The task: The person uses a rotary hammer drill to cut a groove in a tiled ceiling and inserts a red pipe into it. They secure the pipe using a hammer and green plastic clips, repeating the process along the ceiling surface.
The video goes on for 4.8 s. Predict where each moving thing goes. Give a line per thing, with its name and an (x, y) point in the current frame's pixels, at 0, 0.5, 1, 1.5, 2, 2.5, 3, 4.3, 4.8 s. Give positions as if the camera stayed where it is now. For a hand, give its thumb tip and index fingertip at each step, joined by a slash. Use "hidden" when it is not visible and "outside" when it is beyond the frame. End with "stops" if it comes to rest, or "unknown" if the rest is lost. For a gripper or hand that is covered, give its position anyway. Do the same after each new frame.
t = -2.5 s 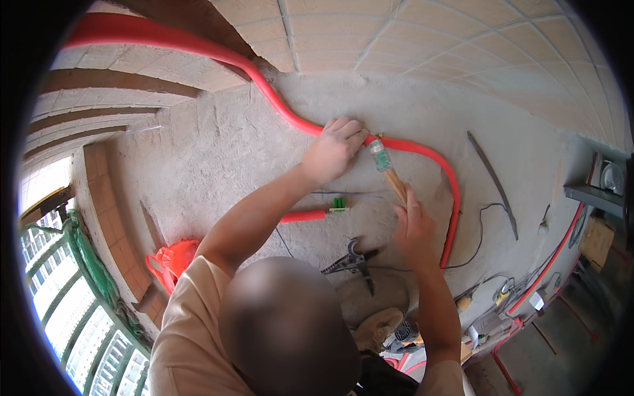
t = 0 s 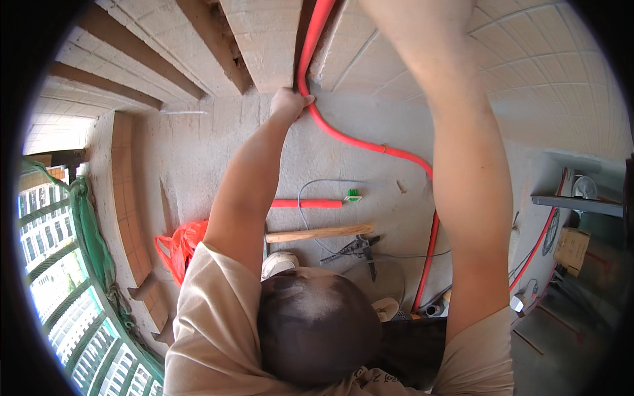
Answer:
long bent red pipe: (347, 140) (346, 145) (343, 147) (336, 139) (330, 139) (347, 143) (342, 144) (333, 140) (322, 127)
left hand: (309, 101)/(300, 108) (309, 103)/(295, 106) (297, 105)/(284, 103) (300, 101)/(286, 108) (298, 102)/(289, 107) (307, 105)/(298, 105) (308, 104)/(299, 111) (303, 103)/(291, 108) (292, 89)/(278, 99)

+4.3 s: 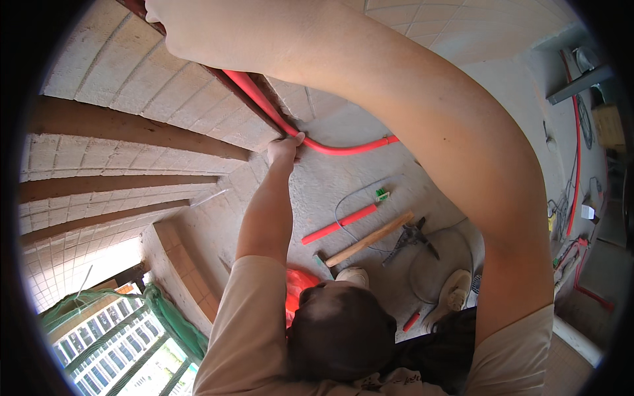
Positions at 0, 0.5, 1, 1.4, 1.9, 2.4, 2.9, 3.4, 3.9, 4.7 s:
gray and orange rotary hammer drill: (493, 280) (493, 280) (493, 280) (493, 280) (492, 279) (545, 283) (512, 310) (344, 254) (326, 217) (338, 115)
long bent red pipe: (347, 151) (343, 148) (343, 150) (335, 144) (333, 140) (343, 145) (348, 151) (344, 152) stops
left hand: (303, 135)/(297, 144) (288, 129)/(281, 142) (290, 134)/(288, 143) (282, 127)/(280, 135) (278, 123)/(276, 136) (287, 129)/(286, 137) (293, 149)/(290, 130) (297, 156)/(295, 129) stops
right hand: outside (488, 168)/(494, 159) (498, 262)/(500, 267) (503, 275)/(511, 281) (482, 302)/(482, 302) (555, 287)/(554, 286) (577, 313)/(588, 278) (452, 254)/(451, 219) (424, 231)/(426, 196) (328, 101)/(339, 70)

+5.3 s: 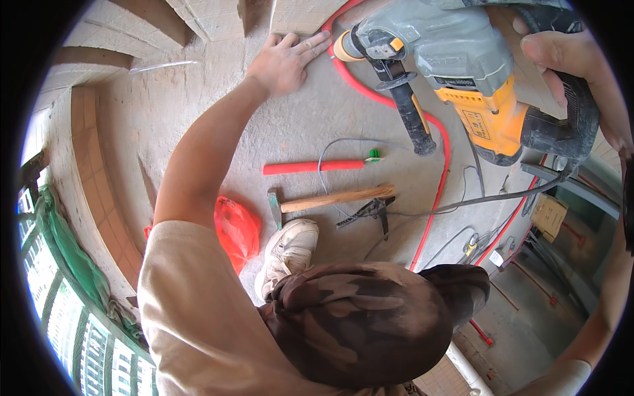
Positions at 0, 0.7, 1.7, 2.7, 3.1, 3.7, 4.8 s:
gray and orange rotary hammer drill: (466, 69) (452, 80) (453, 80) (470, 265) (434, 256) stops
long bent red pipe: (369, 93) (368, 89) (360, 85) (381, 97) stops
strip of green plastic plugs: (374, 155) (374, 155) (374, 155) (374, 155) (374, 157) (416, 188) hidden
left hand: (305, 65)/(331, 40) (303, 65)/(319, 48) (301, 71)/(328, 46) (308, 79)/(325, 65) (360, 153)/(370, 145) (405, 189)/(416, 184) (365, 139)/(371, 134)
right hand: (522, 102)/(527, 74) (517, 86)/(516, 71) (531, 111)/(528, 81) (471, 294)/(471, 292) (412, 281)/(410, 283) (412, 195)/(412, 183) (371, 192)/(377, 188)

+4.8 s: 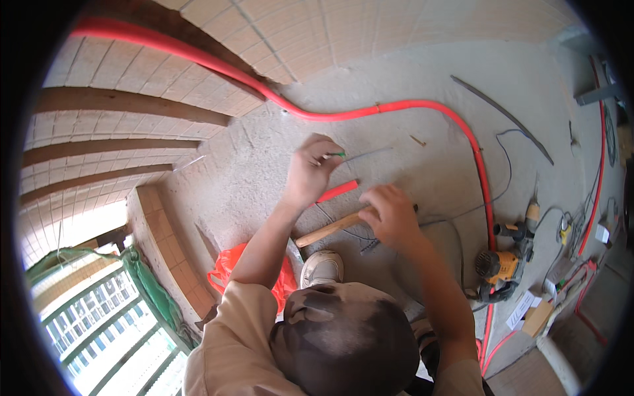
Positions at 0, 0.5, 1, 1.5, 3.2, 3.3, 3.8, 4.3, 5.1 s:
wooden-handled hammer: (331, 229) (341, 227) (362, 159) (321, 130) (451, 143) (449, 142) (438, 117) (379, 143) (305, 125)
single green plastic plug: (338, 154) (282, 114) (287, 112) (286, 111) hidden hidden hidden hidden hidden
small brass hook nail: (418, 141) (418, 141) (418, 141) (418, 141) hidden hidden (410, 145) (279, 110) (283, 111)
left hand: (335, 162)/(337, 154) (281, 119)/(279, 115) (285, 116)/(285, 115) (272, 125)/(270, 99) (417, 162)/(420, 152) (416, 163)/(420, 154) (412, 150)/(409, 139) (282, 112)/(279, 112) (287, 113)/(282, 112)
right hand: (370, 208)/(372, 202) (386, 231)/(384, 220) (378, 208)/(372, 209) (354, 173)/(353, 151) (452, 198)/(450, 192) (449, 197)/(447, 192) (446, 184)/(443, 177) (402, 198)/(402, 183) (353, 169)/(352, 141)

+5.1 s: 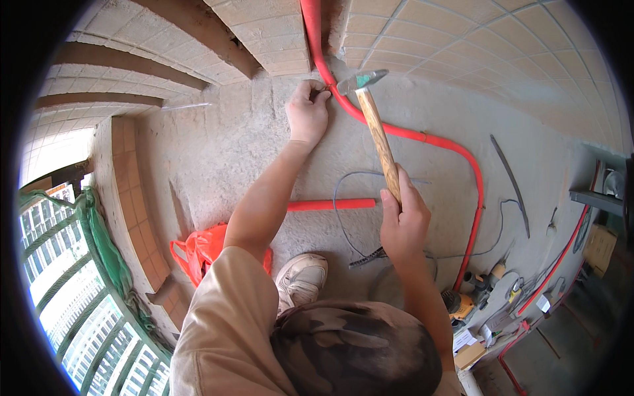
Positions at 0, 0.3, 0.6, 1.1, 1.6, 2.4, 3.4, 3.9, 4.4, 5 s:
wooden-handled hammer: (379, 137) (350, 116) (352, 112) (346, 117) (342, 111) (384, 219) (395, 341) stops
gray and orange rotary hammer drill: (470, 299) (470, 299) (470, 299) (470, 299) (470, 299) (470, 299) (470, 299) (510, 311) (354, 213) (310, 178)
left hand: (325, 93)/(321, 89) (326, 95)/(316, 80) (328, 95)/(311, 73) (305, 94)/(318, 65) (300, 95)/(318, 71) (297, 94)/(319, 69) (331, 234)/(337, 209) (460, 239)/(451, 227) (348, 132)/(370, 150) (306, 111)/(328, 122)
right hand: (388, 193)/(400, 165) (371, 172)/(381, 140) (375, 170)/(385, 138) (379, 168)/(381, 138) (374, 170)/(373, 132) (413, 252)/(415, 221) (449, 296)/(447, 295) (511, 339)/(522, 321) (331, 317)/(350, 309) (285, 286)/(302, 279)

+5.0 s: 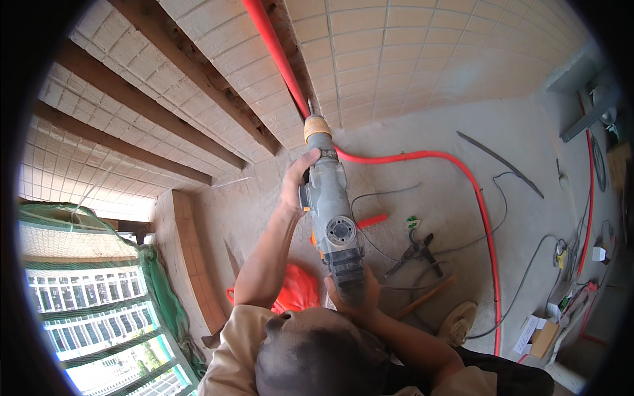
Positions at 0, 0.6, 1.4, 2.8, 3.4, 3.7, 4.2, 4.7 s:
gray and orange rotary hammer drill: (331, 206) (317, 209) (323, 203) (339, 208) (332, 184) (336, 184) (334, 204) (323, 206)
left hand: (312, 151)/(329, 160) (307, 151)/(325, 160) (308, 143)/(328, 153) (315, 156)/(332, 164) (308, 129)/(327, 135) (311, 130)/(330, 138) (312, 149)/(329, 158) (304, 151)/(323, 158)
right hand: (327, 280)/(340, 270) (309, 289)/(320, 275) (323, 278)/(334, 267) (335, 285)/(347, 271) (327, 258)/(339, 244) (330, 260)/(340, 246) (330, 280)/(342, 267) (315, 282)/(324, 268)

